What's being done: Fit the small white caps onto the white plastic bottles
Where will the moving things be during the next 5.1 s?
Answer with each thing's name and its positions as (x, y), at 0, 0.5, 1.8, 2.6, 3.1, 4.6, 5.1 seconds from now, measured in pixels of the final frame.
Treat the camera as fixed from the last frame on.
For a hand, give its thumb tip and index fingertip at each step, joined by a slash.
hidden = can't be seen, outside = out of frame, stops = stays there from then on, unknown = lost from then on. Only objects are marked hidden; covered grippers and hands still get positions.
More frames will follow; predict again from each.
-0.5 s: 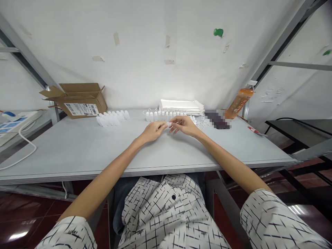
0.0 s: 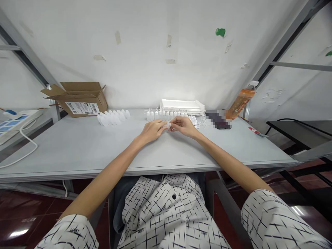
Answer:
left hand: (166, 127)/(167, 125) (165, 126)/(167, 125) (166, 124)/(167, 125) (169, 122)/(163, 129) stops
right hand: (169, 125)/(170, 125) (168, 125)/(171, 124) (197, 117)/(198, 120) (188, 128)/(194, 130) (185, 126)/(186, 128) (198, 118)/(198, 119) (194, 123)/(193, 123)

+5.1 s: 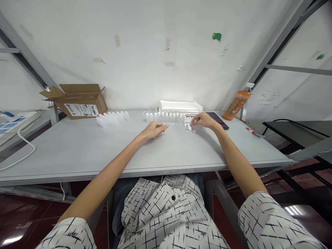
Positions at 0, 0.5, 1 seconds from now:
left hand: (169, 125)/(161, 132) (167, 129)/(157, 132) (164, 131)/(162, 129)
right hand: (192, 125)/(192, 124) (204, 121)/(203, 121) (193, 132)/(196, 131)

